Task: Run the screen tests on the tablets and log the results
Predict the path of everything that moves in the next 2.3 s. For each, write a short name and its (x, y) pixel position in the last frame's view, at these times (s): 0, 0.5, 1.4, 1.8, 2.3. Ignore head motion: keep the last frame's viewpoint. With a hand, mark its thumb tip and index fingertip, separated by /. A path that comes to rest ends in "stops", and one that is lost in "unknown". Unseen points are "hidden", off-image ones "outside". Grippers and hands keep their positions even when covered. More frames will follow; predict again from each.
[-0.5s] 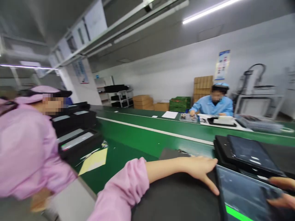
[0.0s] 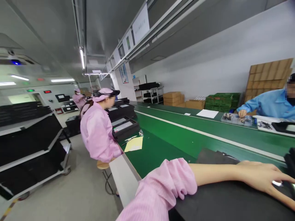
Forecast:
left hand: outside outside (293, 192)/(294, 170) (288, 182)/(285, 163) outside

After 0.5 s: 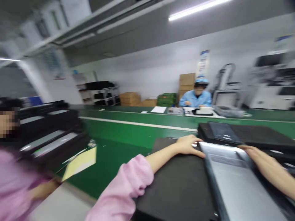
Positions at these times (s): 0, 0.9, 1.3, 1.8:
black tablet: (237, 183) (233, 179) (228, 171) (230, 175)
left hand: (205, 161)/(203, 145) (201, 152)/(200, 139) (199, 147)/(197, 137) (203, 149)/(201, 140)
right hand: (242, 148)/(233, 150) (228, 132)/(238, 142) (228, 122)/(236, 133) (241, 142)/(237, 138)

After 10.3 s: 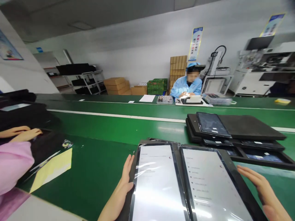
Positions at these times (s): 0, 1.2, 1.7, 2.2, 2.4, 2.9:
black tablet: (158, 183) (160, 190) stops
left hand: (131, 179)/(128, 156) (127, 218)/(137, 183) (125, 213)/(136, 179) (135, 217)/(142, 175) (135, 215)/(141, 173) (175, 159)/(175, 141)
right hand: (256, 202)/(235, 171) outside/(215, 197) unknown

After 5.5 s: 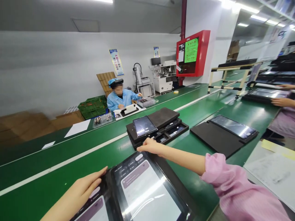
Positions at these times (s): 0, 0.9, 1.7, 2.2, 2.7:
black tablet: (92, 206) outside stops
black tablet: (145, 190) (146, 197) stops
left hand: (102, 178)/(107, 171) (94, 200)/(92, 189) unknown
right hand: (136, 148)/(139, 145) (151, 190)/(149, 193) (169, 185)/(155, 182) (169, 189)/(157, 187) outside/(149, 210)

